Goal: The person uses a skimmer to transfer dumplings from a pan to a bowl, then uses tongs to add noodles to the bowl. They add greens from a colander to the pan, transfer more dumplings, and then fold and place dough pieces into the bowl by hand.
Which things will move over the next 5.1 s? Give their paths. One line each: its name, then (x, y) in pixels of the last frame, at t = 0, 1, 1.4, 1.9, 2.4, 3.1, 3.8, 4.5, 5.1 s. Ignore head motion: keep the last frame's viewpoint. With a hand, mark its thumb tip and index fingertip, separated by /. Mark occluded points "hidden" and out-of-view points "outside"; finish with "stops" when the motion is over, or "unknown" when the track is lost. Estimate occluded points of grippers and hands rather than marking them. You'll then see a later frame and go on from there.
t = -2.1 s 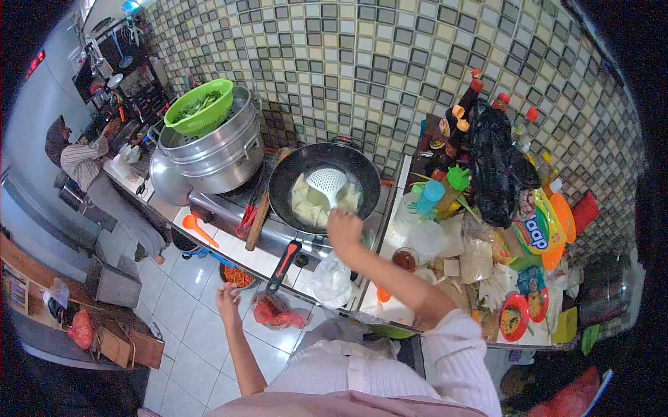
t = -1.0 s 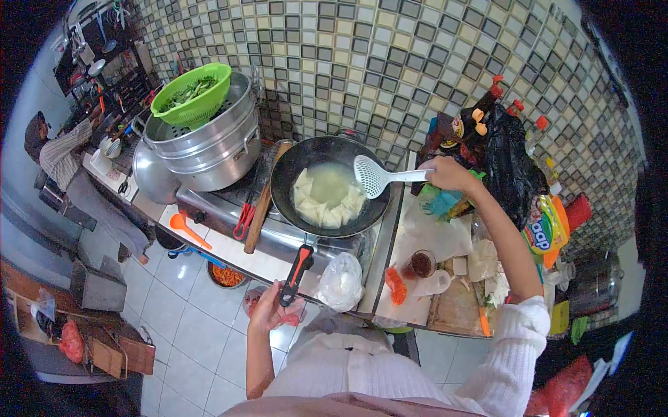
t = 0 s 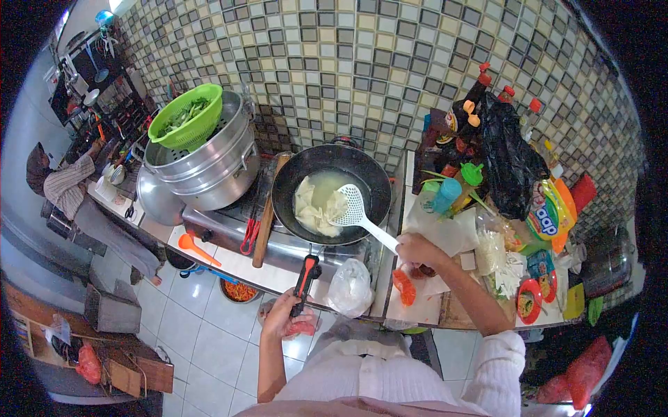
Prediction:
white plastic skimmer: (360, 217) (341, 219) (329, 210) (328, 207) (326, 208) (319, 211) (326, 203) (343, 192) (341, 185)
large batch of dumplings: (318, 211) (309, 206) (307, 198) (305, 196) (305, 197) (292, 194) (306, 179) (322, 169) (320, 158)
right hand: (399, 250)/(400, 256) (372, 249)/(379, 245) (347, 238)/(356, 235) (351, 232)/(359, 229) (350, 236)/(358, 233) (342, 246)/(351, 247) (352, 254)/(356, 256) (367, 241)/(370, 242) (367, 233)/(371, 235)

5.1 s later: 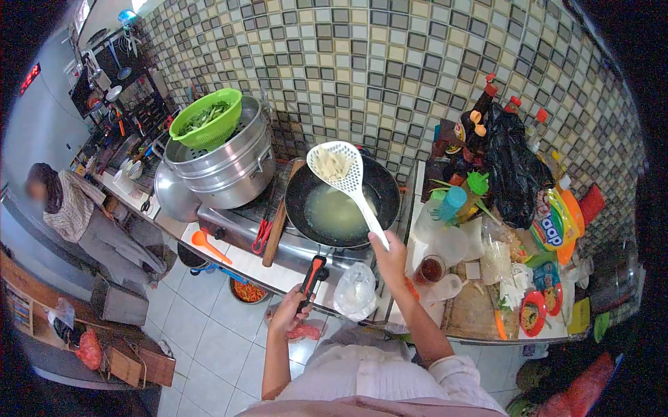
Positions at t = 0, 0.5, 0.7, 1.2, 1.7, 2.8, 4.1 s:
white plastic skimmer: (350, 189) (351, 190) (352, 193) (351, 193) (353, 187) (367, 180) (360, 186)
large batch of dumplings: (332, 164) (336, 166) (338, 167) (336, 167) (329, 164) (343, 155) (328, 166)
right hand: (373, 235)/(377, 237) (372, 236)/(378, 237) (373, 240)/(379, 243) (375, 239)/(379, 241) (383, 232)/(387, 236) (392, 230)/(395, 231) (394, 232)/(400, 233)

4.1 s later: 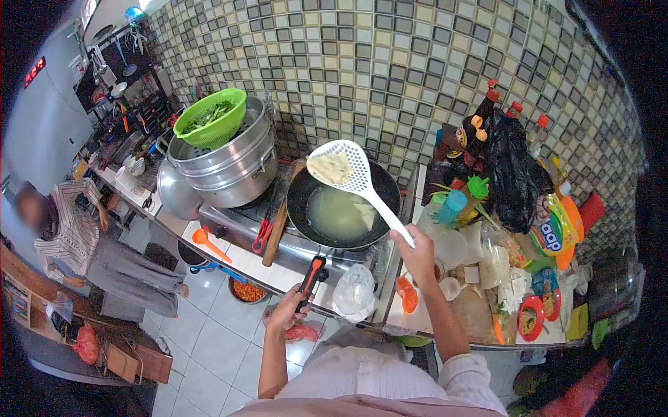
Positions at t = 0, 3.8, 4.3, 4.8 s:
white plastic skimmer: (361, 188) (596, 236) (596, 229) (608, 193)
large batch of dumplings: (330, 168) (578, 220) stops
right hand: (394, 234)/(400, 236) (592, 274)/(596, 269) (593, 270)/(596, 269) (610, 252)/(608, 249)

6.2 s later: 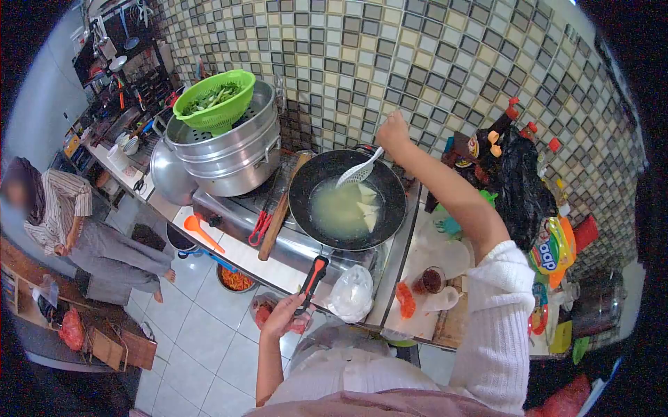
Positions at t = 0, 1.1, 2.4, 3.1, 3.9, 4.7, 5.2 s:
white plastic skimmer: (361, 171) (388, 193) (343, 198) (351, 202) (357, 208) (360, 204) (359, 199)
small batch of dumplings: (367, 208) (367, 208) (326, 191) (335, 179) (335, 188) (337, 180) (336, 175)
left hand: (301, 294)/(310, 298) (302, 295)/(305, 300) (306, 297)/(308, 298) (305, 297)/(306, 298) (304, 295)/(307, 298) (311, 305)/(315, 305) (297, 301)/(310, 308)
right hand: (384, 136)/(387, 135) (422, 181)/(434, 161) (371, 212)/(383, 210) (372, 241)/(382, 238) (377, 249)/(386, 246) (379, 245)/(387, 242) (381, 239)/(387, 234)

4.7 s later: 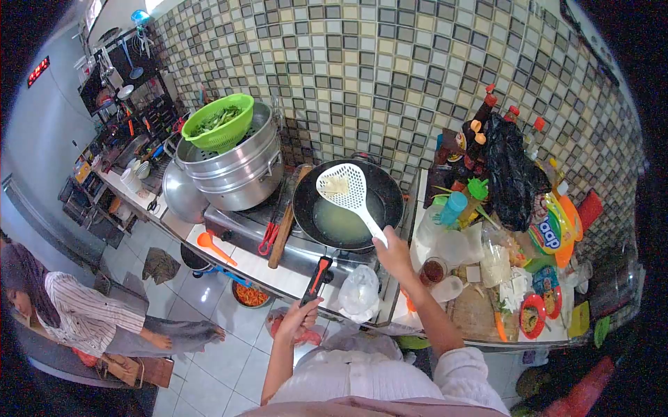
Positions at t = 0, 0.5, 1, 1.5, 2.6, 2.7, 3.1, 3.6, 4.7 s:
white plastic skimmer: (355, 202) (353, 198) (366, 195) (365, 199) (365, 196) (366, 195) (366, 200) (373, 203) (371, 218)
small batch of dumplings: (335, 186) (333, 180) (348, 178) (350, 181) (343, 180) (347, 177) (347, 185) (347, 190) (365, 190)
left hand: (317, 301)/(321, 302) (304, 298)/(317, 305) (306, 300)/(316, 307) (306, 300)/(317, 307) (306, 300)/(317, 308) (306, 300)/(317, 308) (306, 301)/(316, 307) (306, 301)/(317, 307) (372, 284)/(385, 283)
right hand: (376, 239)/(384, 236) (377, 233)/(384, 228) (390, 231)/(396, 227) (391, 233)/(399, 232) (394, 231)/(402, 230) (396, 229)/(404, 228) (400, 231)/(405, 226) (403, 237)/(408, 232) (394, 269)/(407, 265)

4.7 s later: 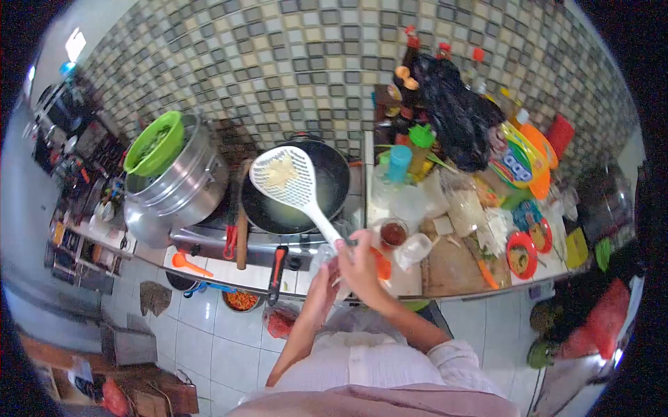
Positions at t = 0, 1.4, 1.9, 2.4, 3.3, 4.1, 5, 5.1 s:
white plastic skimmer: (302, 198) (221, 186) (224, 186) (224, 183) (256, 193) (396, 174) (506, 256) (505, 257)
metal tongs with red handles: (232, 229) (232, 229) (231, 225) (225, 222) (208, 251) (319, 223) (531, 260) (528, 260)
small batch of dumplings: (280, 172) (221, 156) (226, 155) (225, 152) (259, 158) (414, 115) (514, 223) (513, 224)
left hand: (323, 265)/(339, 259) (210, 229)/(229, 250) (210, 225)/(225, 247) (211, 222)/(227, 243) (242, 230)/(261, 253) (367, 250)/(387, 273) (491, 306)/(493, 317) (493, 306)/(495, 317)
right hand: (340, 244)/(354, 237) (215, 258)/(221, 252) (196, 255)/(201, 250) (192, 266)/(196, 264) (193, 291)/(191, 290) (376, 278)/(363, 270) (562, 299)/(568, 286) (558, 299)/(565, 285)

